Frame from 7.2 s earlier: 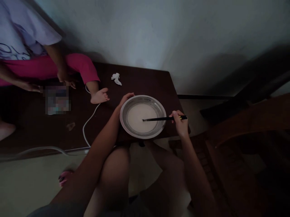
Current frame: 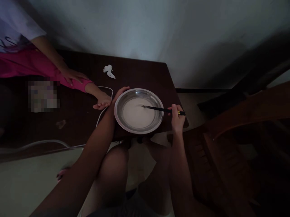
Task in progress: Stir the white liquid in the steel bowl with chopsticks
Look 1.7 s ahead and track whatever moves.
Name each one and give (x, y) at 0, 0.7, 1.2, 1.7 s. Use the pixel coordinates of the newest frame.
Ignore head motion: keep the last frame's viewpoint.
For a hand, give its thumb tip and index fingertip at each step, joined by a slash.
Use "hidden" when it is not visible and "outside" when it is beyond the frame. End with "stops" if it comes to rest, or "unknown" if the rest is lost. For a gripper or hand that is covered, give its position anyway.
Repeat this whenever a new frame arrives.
pair of black chopsticks: (164, 110) (155, 114) (155, 112) (161, 109)
right hand: (174, 104)/(169, 111) (165, 107)/(161, 113) (165, 107)/(161, 113) (170, 106)/(165, 111)

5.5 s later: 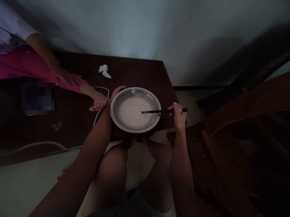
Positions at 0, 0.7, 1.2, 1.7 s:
steel bowl: (135, 110) (138, 113) (141, 138) (157, 191)
pair of black chopsticks: (164, 111) (159, 112) (171, 135) hidden
left hand: (125, 89)/(124, 87) (116, 103)/(116, 103) (119, 134)/(120, 124) (127, 184)/(132, 169)
right hand: (172, 102)/(167, 109) (169, 104)/(164, 111) (188, 128)/(181, 134) unknown

